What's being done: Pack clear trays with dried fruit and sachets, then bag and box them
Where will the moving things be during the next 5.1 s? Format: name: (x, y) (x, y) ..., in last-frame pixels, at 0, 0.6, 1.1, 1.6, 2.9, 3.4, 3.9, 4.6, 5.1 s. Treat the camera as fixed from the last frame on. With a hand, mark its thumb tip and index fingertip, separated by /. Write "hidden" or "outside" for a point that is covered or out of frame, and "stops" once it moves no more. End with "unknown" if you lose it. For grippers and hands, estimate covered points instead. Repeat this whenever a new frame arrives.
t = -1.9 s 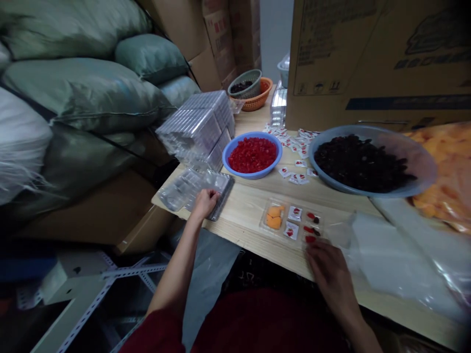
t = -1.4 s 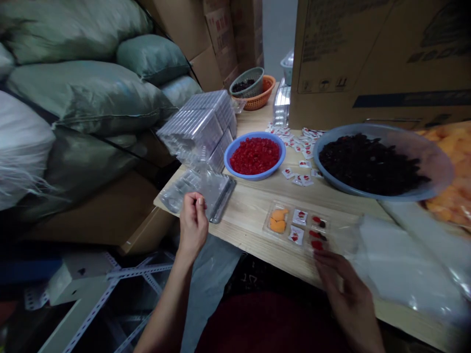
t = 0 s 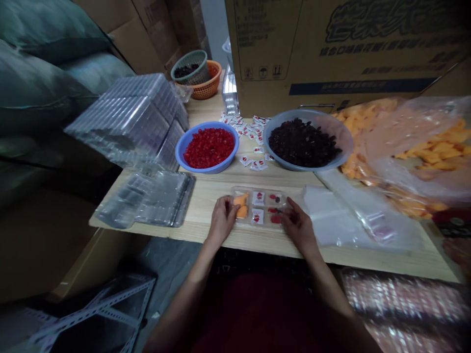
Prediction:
clear tray filled with fruit and sachets: (258, 208) (256, 228) (234, 217) (251, 217) (270, 231) (270, 225) (266, 223) (276, 232) (281, 231)
clear plastic tray lid: (258, 208) (257, 229) (235, 217) (252, 218) (271, 232) (271, 225) (267, 223) (277, 233) (281, 232)
clear plastic packaging bag: hidden (335, 217) (328, 214) (311, 218) (319, 219) (319, 219) (318, 216) (305, 219) (301, 225)
left hand: (238, 205)/(234, 201) (247, 236)/(242, 222) (228, 228)/(227, 218) (244, 230)/(240, 217) (262, 239)/(257, 223) (261, 233)/(256, 222) (263, 232)/(256, 222) (273, 245)/(265, 233) (273, 245)/(265, 233)
right hand: (280, 212)/(287, 198) (297, 232)/(297, 219) (306, 223)/(302, 227) (302, 221)/(306, 231) (303, 211)/(303, 217) (304, 216)/(302, 220) (305, 217)/(303, 219) (301, 213)/(299, 213) (307, 209)/(304, 212)

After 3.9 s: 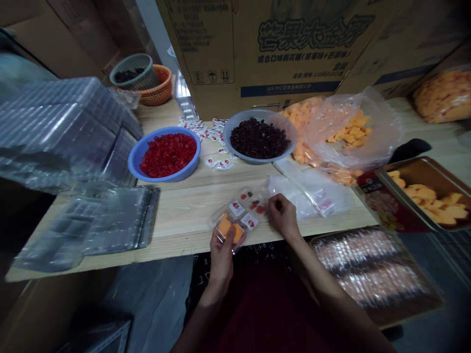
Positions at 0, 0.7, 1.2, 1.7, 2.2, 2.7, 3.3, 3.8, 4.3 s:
clear tray filled with fruit and sachets: (238, 218) (248, 224) (253, 222) (252, 223) (255, 219) (254, 217) (273, 207) (283, 203) (278, 211)
clear plastic tray lid: (238, 218) (248, 224) (253, 222) (252, 223) (255, 219) (254, 217) (273, 207) (283, 203) (278, 211)
clear plastic packaging bag: (280, 200) (271, 205) (269, 212) (271, 207) (280, 202) (276, 203) (275, 205) (281, 203) (279, 212)
left hand: (235, 227)/(229, 219) (246, 236)/(239, 228) (246, 236)/(239, 227) (247, 230)/(240, 224) (247, 229)/(243, 223) (249, 227)/(244, 219) (253, 223)/(256, 215) (251, 216)/(248, 212) (246, 225)/(247, 220)
right hand: (271, 204)/(269, 206) (267, 201)/(265, 201) (271, 196)/(270, 199) (263, 203)/(262, 206) (284, 224)/(283, 229) (264, 215)/(261, 210) (262, 213)/(263, 219) (255, 252)/(256, 222) (267, 251)/(255, 239)

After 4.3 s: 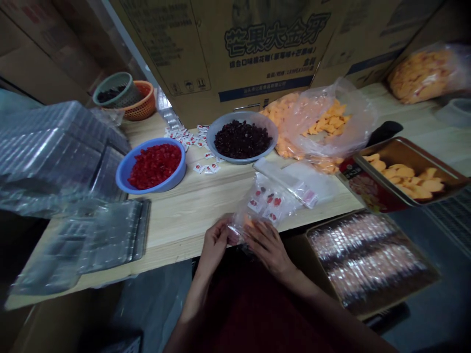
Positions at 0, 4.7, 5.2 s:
clear compartment tray: hidden (44, 265) (56, 258)
left hand: (233, 225)/(236, 220) (56, 254)/(64, 252) (65, 253)/(68, 256)

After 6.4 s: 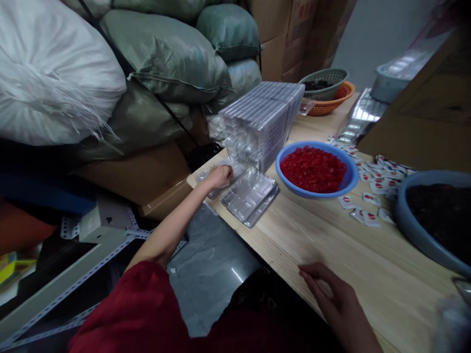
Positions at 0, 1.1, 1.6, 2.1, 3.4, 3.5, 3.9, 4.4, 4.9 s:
clear compartment tray: (219, 177) (199, 141) (291, 228) (355, 294) (342, 267) stops
red dried fruit piece: hidden hidden hidden hidden (309, 182) (311, 182) (392, 245) (377, 272) (377, 272)
dark dried fruit piece: hidden hidden hidden hidden (447, 219) (441, 220) outside (389, 281) (389, 281)
left hand: (230, 178)/(231, 178) (186, 152)/(186, 155) (266, 226)/(265, 228) (373, 275)/(386, 269) (319, 191)/(312, 191) (322, 188)/(315, 186) (391, 249)/(393, 250) (391, 261)/(389, 262) (368, 220)/(369, 211)
right hand: (306, 276)/(301, 272) (224, 191)/(221, 182) (318, 249)/(324, 230) (391, 293)/(381, 265) (452, 232)/(435, 221) (451, 235)/(429, 223) outside (392, 283)/(378, 283) (417, 279)/(397, 273)

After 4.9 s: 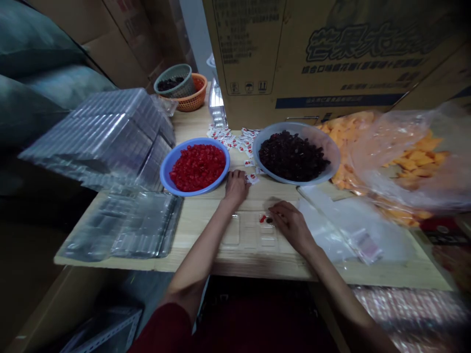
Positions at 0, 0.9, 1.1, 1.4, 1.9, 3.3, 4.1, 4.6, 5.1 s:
pinch of red dried fruit: hidden hidden (210, 172) (214, 173) (271, 232) (266, 230) stops
left hand: (250, 183)/(249, 176) (202, 180)/(203, 180) (208, 173)/(211, 170) (215, 172)/(218, 172) (274, 235)/(278, 236) (186, 163)/(210, 164) unknown
right hand: (273, 211)/(267, 213) (279, 214)/(273, 216) (248, 188)/(244, 190) (237, 180)/(234, 182) (282, 235)/(277, 237) (296, 199)/(296, 187) (295, 184)/(292, 178) (296, 183)/(292, 178) (308, 198)/(307, 185)

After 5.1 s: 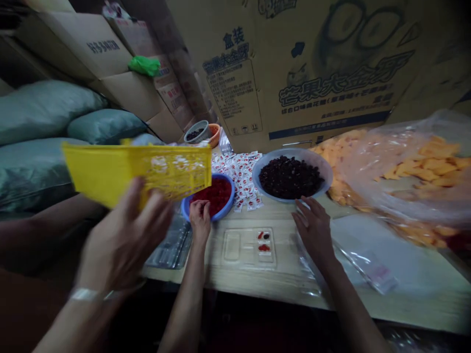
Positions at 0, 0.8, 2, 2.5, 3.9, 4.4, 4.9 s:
dark dried fruit piece: hidden hidden hidden (278, 172) (270, 221) (270, 248) (271, 247)
right hand: (295, 213)/(293, 201) (280, 258)/(273, 252) (307, 205)/(303, 200) (281, 180)/(275, 174) (272, 224)/(269, 222) (274, 250)/(269, 252) (273, 249)/(269, 248)

